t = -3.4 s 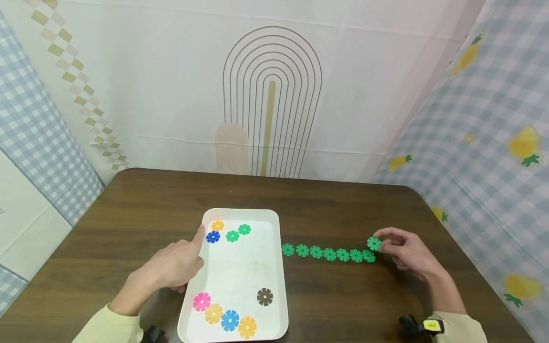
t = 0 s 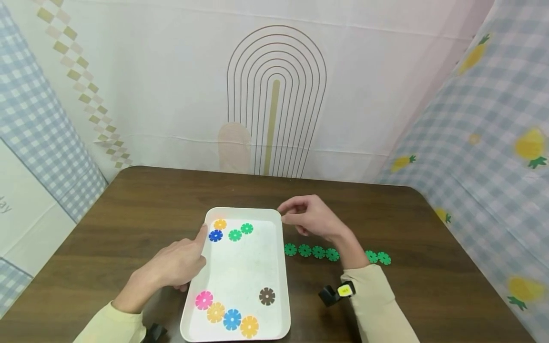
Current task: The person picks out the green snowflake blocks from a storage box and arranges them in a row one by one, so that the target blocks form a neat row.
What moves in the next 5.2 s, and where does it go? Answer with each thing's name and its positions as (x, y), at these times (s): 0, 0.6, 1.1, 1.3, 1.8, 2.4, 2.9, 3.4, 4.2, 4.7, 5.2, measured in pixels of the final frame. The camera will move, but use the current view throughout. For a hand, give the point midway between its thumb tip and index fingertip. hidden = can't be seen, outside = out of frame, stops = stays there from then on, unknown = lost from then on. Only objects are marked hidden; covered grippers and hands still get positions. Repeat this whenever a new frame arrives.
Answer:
green snowflake block: (235, 235) (235, 235) (235, 235) (235, 235) (234, 235) (232, 238) (230, 241) (230, 235) (240, 227) (259, 227) (280, 233)
right hand: (283, 217) (246, 221) (238, 229) (239, 232) (238, 236) (237, 238) (233, 240) (235, 234) (245, 227) (264, 227) (285, 232)

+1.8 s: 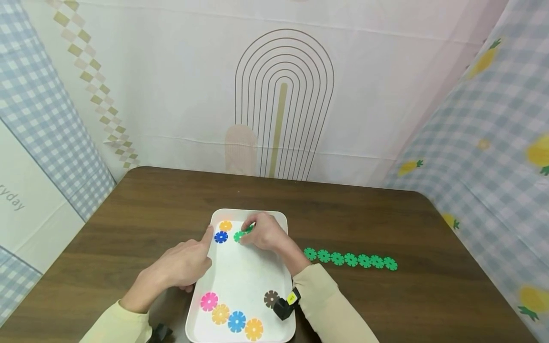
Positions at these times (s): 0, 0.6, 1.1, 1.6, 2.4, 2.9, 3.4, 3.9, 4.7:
green snowflake block: (239, 236) (237, 240) (235, 243) (236, 236) (246, 229) (265, 229) (286, 235) (304, 241) (339, 248)
right hand: (243, 237) (242, 240) (239, 242) (240, 236) (251, 229) (270, 229) (290, 235) (309, 242) (343, 248)

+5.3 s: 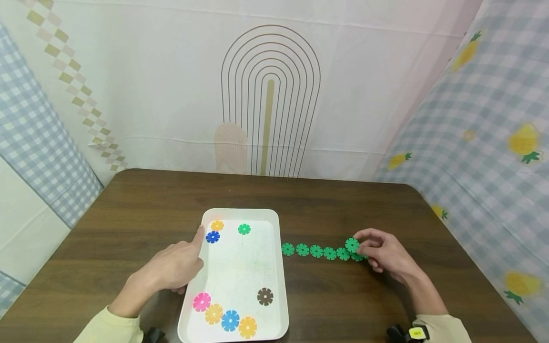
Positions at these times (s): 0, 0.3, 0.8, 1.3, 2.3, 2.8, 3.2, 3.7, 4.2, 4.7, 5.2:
green snowflake block: (353, 245) (361, 242) (389, 245) (394, 251) stops
right hand: (356, 243) (366, 241) (390, 243) (397, 250) (381, 220) (288, 214) (253, 218) (247, 223) (249, 231) (247, 230) (244, 229)

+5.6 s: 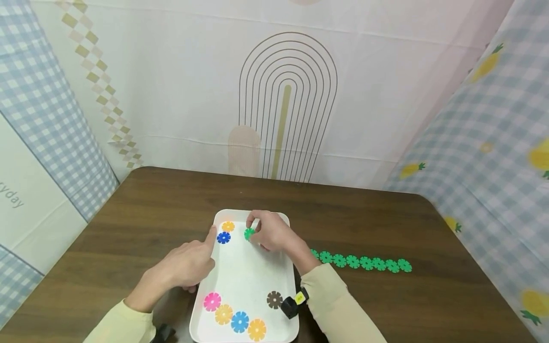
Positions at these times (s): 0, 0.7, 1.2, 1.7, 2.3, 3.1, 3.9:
green snowflake block: (250, 233) (255, 226) (273, 229) (292, 233) (327, 235) (385, 240) (418, 257)
right hand: (252, 234) (257, 224) (277, 228) (296, 232) (331, 234) (388, 239) (417, 255)

